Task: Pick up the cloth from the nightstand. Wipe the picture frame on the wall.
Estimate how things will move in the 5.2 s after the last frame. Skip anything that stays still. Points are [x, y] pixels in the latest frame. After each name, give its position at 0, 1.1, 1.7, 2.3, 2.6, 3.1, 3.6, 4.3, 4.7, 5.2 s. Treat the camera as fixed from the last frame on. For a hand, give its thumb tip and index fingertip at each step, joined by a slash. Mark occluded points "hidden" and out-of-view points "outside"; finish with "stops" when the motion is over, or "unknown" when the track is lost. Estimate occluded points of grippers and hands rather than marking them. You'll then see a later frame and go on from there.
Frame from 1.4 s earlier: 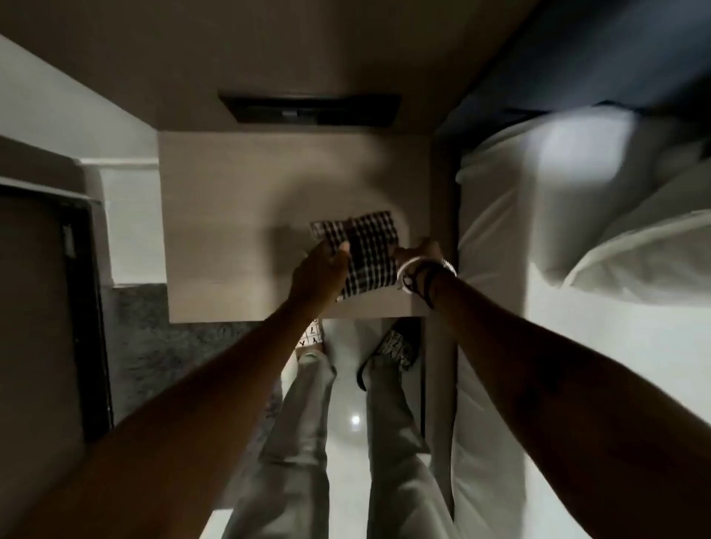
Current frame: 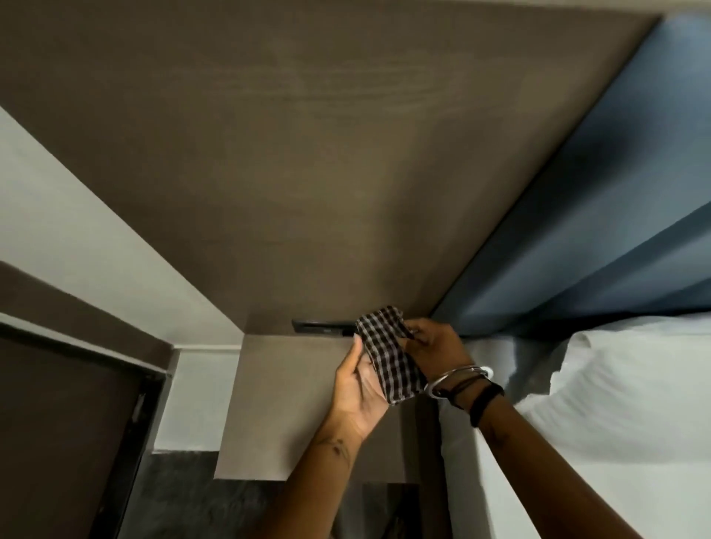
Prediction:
black and white checkered cloth: [390, 353] outside hidden hidden hidden hidden hidden hidden hidden hidden
right hand: [401, 341]/[399, 330] outside unknown

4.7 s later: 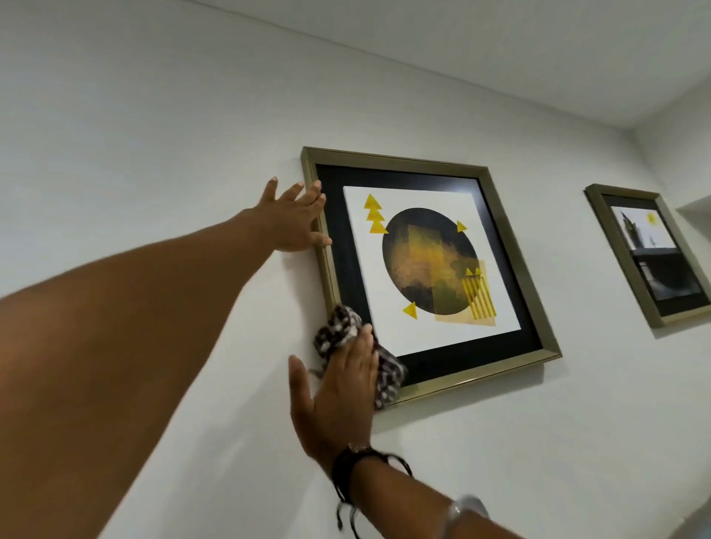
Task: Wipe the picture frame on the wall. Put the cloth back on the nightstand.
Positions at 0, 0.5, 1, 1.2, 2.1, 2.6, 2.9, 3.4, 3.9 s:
black and white checkered cloth: [358, 356] [343, 243] [367, 372] [391, 389] [372, 394] hidden hidden hidden hidden
left hand: [329, 236]/[323, 191] [319, 221]/[324, 198] [340, 268]/[322, 191] [339, 266]/[322, 190] [333, 287]/[316, 246] outside unknown
right hand: [296, 359]/[352, 325] [298, 261]/[335, 222] [330, 421]/[352, 351] [375, 442]/[377, 373] [386, 421]/[385, 430] outside unknown

